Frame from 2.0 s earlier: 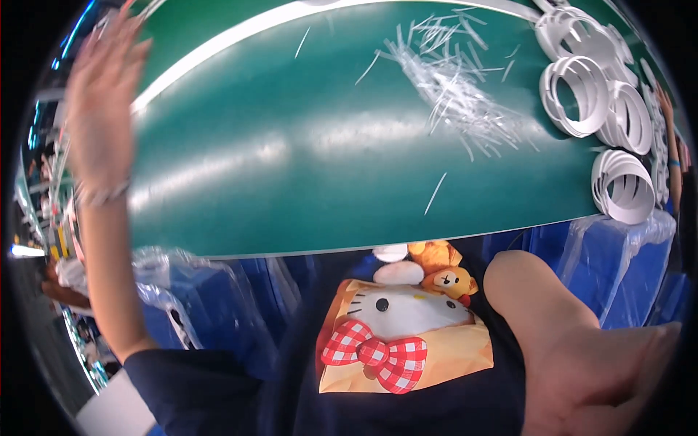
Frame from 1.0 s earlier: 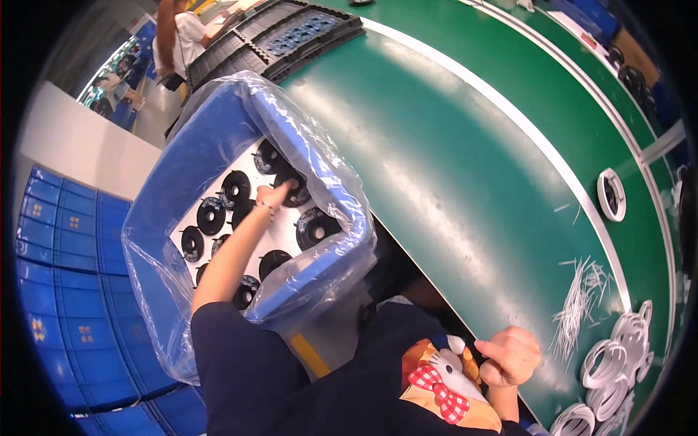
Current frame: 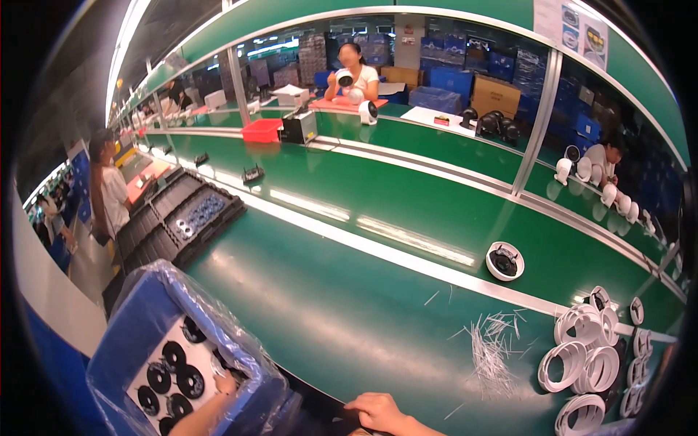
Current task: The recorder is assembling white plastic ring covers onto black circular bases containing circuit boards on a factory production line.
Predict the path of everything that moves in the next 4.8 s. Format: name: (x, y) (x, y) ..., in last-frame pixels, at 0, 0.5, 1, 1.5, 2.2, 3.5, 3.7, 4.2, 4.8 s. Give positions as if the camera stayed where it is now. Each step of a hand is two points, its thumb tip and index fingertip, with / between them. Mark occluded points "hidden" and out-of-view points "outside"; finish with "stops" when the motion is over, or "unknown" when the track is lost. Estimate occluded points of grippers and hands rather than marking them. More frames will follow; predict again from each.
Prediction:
black round base with circuit board: (229, 362) (159, 276) (318, 269) stops
black round base with circuit board: (213, 357) (184, 328) (319, 312) stops
black round base with circuit board: (194, 329) (194, 329) (194, 329) (194, 329) (187, 334) (260, 249) (278, 256) stops
black round base with circuit board: hidden hidden hidden hidden hidden (233, 277) (247, 287) stops
left hand: (227, 367)/(221, 372) (162, 291)/(167, 294) (316, 271)/(303, 274) (162, 329)/(165, 336) (185, 337)/(171, 334) (253, 241)/(244, 240) (266, 253)/(252, 245) (155, 325)/(151, 321) (187, 379)/(171, 372)
right hand: (364, 407)/(349, 407) (370, 409)/(358, 408) (375, 403)/(363, 402) (378, 406)/(364, 406) (371, 402)/(360, 401) (366, 396)/(357, 393) (369, 398)/(360, 396) (374, 408)/(359, 405) (381, 408)/(364, 407)

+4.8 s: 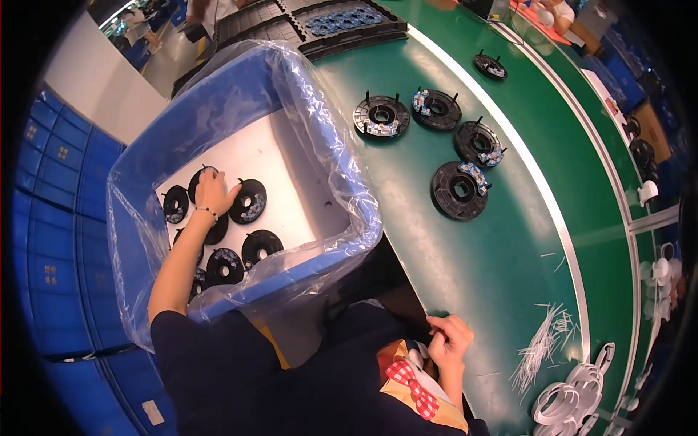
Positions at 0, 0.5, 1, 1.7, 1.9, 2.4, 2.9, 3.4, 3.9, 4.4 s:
black round base with circuit board: (246, 202) (287, 224) (260, 197) (518, 217) (516, 191) (584, 300) (561, 282) (566, 275) (566, 282) (567, 311)
black round base with circuit board: (262, 250) (249, 242) (239, 237) (473, 234) (465, 210) (514, 235) stops
white plastic ring cover: hidden hidden hidden hidden hidden (558, 404) (569, 390) (509, 328) (563, 344) (555, 313)
left hand: (239, 191)/(222, 177) (274, 231)/(265, 227) (246, 194)/(238, 191) (521, 202)/(506, 200) (516, 172)/(501, 162) (584, 279)/(576, 276) (541, 283)/(553, 256) (542, 278)/(550, 251) (542, 277)/(551, 262) (543, 272)/(549, 295)
right hand: (441, 330)/(430, 320) (441, 329)/(430, 319) (439, 328)/(427, 318) (445, 339)/(435, 331) (481, 386)/(480, 378) (568, 405)/(583, 398) (582, 399)/(589, 395) (505, 338)/(538, 330) (531, 345)/(577, 344) (522, 320)/(576, 312)

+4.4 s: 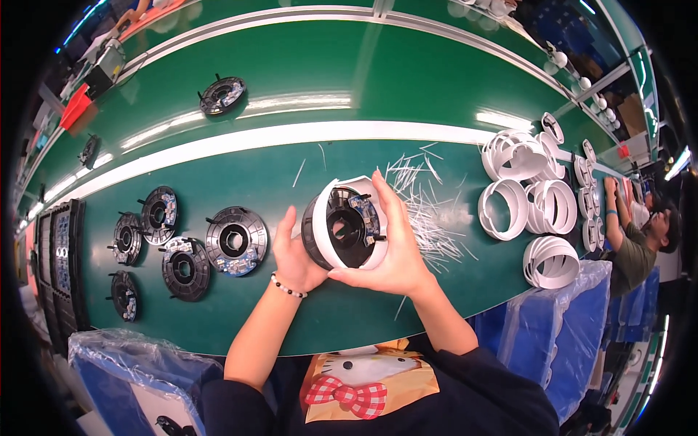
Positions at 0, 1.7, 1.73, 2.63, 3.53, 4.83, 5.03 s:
black round base with circuit board: (340, 227) (345, 156) (330, 143) (317, 86) stops
black round base with circuit board: (222, 96) (222, 96) (222, 96) (309, 84) (308, 171) (344, 229) (347, 231)
white plastic ring cover: (349, 225) (344, 152) (329, 140) (318, 84) stops
white plastic ring cover: (502, 208) (502, 208) (502, 208) (510, 215) (355, 262) (342, 227) (345, 228)
left hand: (298, 208)/(342, 200) (282, 150)/(310, 135) (276, 134)/(302, 123) (300, 84)/(279, 74) (294, 189)/(274, 165) (309, 222)/(341, 196) (314, 231)/(343, 205)
right hand: (335, 271)/(381, 175) (375, 252)/(437, 186) (397, 248)/(458, 189) (502, 222)/(505, 227) (357, 301)/(352, 227) (314, 270)/(376, 184) (316, 270)/(384, 188)

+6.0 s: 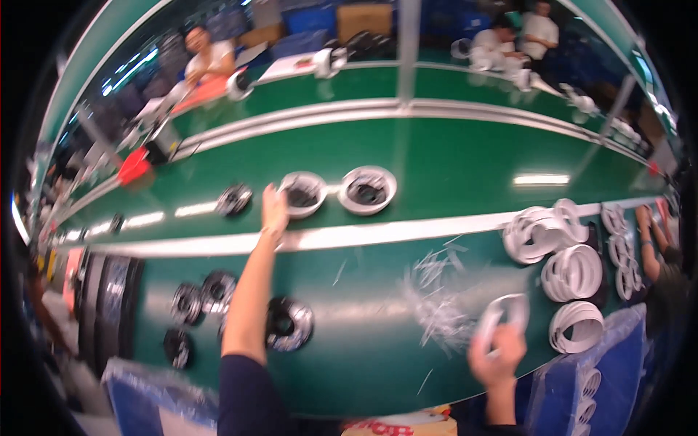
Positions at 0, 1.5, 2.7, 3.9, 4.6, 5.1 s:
black round base with circuit board: (288, 324) (288, 324) (288, 324) (288, 324) (288, 324) (303, 312)
black round base with circuit board: (301, 195) (425, 231) stops
black round base with circuit board: (233, 199) (383, 286) (359, 337) (296, 199) (320, 237) (320, 237)
white plastic ring cover: (301, 194) (425, 231) stops
white plastic ring cover: (503, 325) (437, 289) (364, 327) (297, 199) (320, 236) (320, 236)
white plastic ring cover: hidden (525, 237) (525, 237) (529, 236) (505, 303) (365, 375)
left hand: (282, 192)/(271, 184) (358, 270)/(349, 250) (312, 292)/(372, 283) (269, 194)/(281, 191) (283, 300)/(282, 273) (295, 300)/(286, 288)
right hand: (478, 337)/(489, 339) (431, 312)/(461, 251) (361, 354)/(384, 285) (548, 249)/(559, 228) (534, 267)/(533, 259) (368, 395)/(367, 338)

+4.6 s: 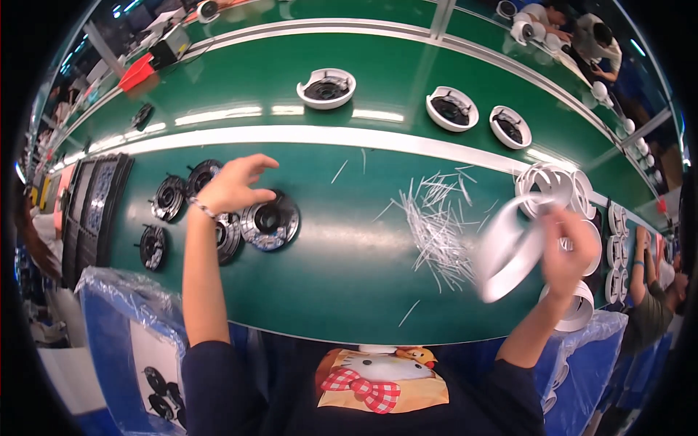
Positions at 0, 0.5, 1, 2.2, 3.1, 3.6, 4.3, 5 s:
black round base with circuit board: (226, 238) (226, 238) (226, 238) (226, 238) (226, 238) (226, 238) (211, 251) (332, 169)
black round base with circuit board: (269, 220) (287, 212) (345, 220) (341, 237) (354, 155) (335, 95) (439, 102) (439, 102)
white plastic ring cover: (510, 249) (343, 295) (363, 223) (343, 239) (353, 153) (336, 94) (439, 101) (439, 101)
white plastic ring cover: (541, 190) (541, 190) (541, 190) (541, 190) (541, 190) (540, 196) (547, 194) (355, 284)
left hand: (270, 195)/(275, 166) (283, 199)/(275, 185) (326, 208)/(335, 195) (294, 203)/(353, 203) (309, 132)/(330, 131) (307, 84)/(297, 88) (229, 233)/(233, 211) (322, 166)/(327, 147)
right hand: (550, 217)/(551, 206) (342, 320)/(354, 251) (338, 259)/(409, 191) (327, 280)/(366, 201) (389, 232)/(447, 178) (527, 211)/(531, 205) (535, 201)/(537, 201) (356, 319)/(355, 251)

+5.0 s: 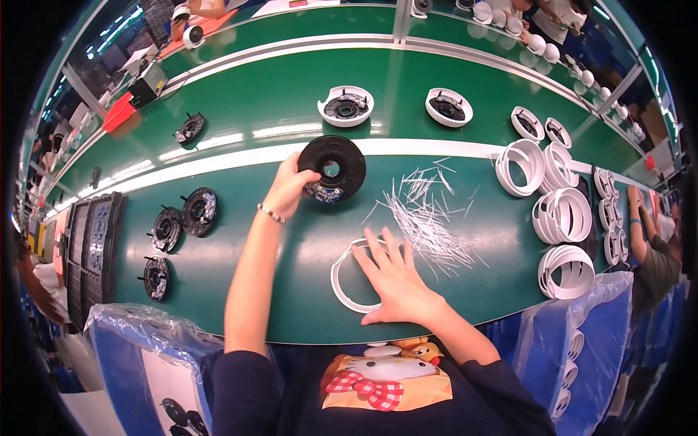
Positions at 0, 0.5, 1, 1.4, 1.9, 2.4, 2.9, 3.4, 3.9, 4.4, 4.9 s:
black round base with circuit board: (332, 169) (334, 179) (346, 213) (340, 212) (340, 204) (319, 101) (369, 95) stops
black round base with circuit board: (191, 130) (191, 130) (191, 130) (191, 130) (191, 130) (191, 130) (250, 104) (272, 104) (307, 164) (339, 221) (329, 223)
white plastic ring cover: (364, 277) (384, 201) (355, 212) (342, 212) (337, 203) (319, 103) (369, 94) stops
white plastic ring cover: (519, 168) (519, 168) (519, 168) (519, 168) (519, 168) (519, 168) (533, 169) (363, 261) (358, 225) (347, 223) (338, 227)
left hand: (317, 174)/(320, 156) (339, 204)/(328, 173) (310, 190)/(353, 190) (298, 196)/(350, 190) (307, 207)/(329, 185) (275, 110)/(289, 107) (244, 99)/(235, 88) (261, 115)/(259, 109) (296, 195)/(269, 168) (304, 196)/(348, 195) (284, 202)/(344, 195)
right hand: (368, 315)/(359, 250) (370, 222)/(412, 182) (342, 258)/(387, 179) (337, 260)/(375, 178) (317, 249)/(380, 184) (493, 189)/(511, 169) (518, 189)/(521, 187) (333, 298)/(342, 291) (337, 258)/(384, 192) (332, 266)/(372, 183) (330, 270)/(356, 189)

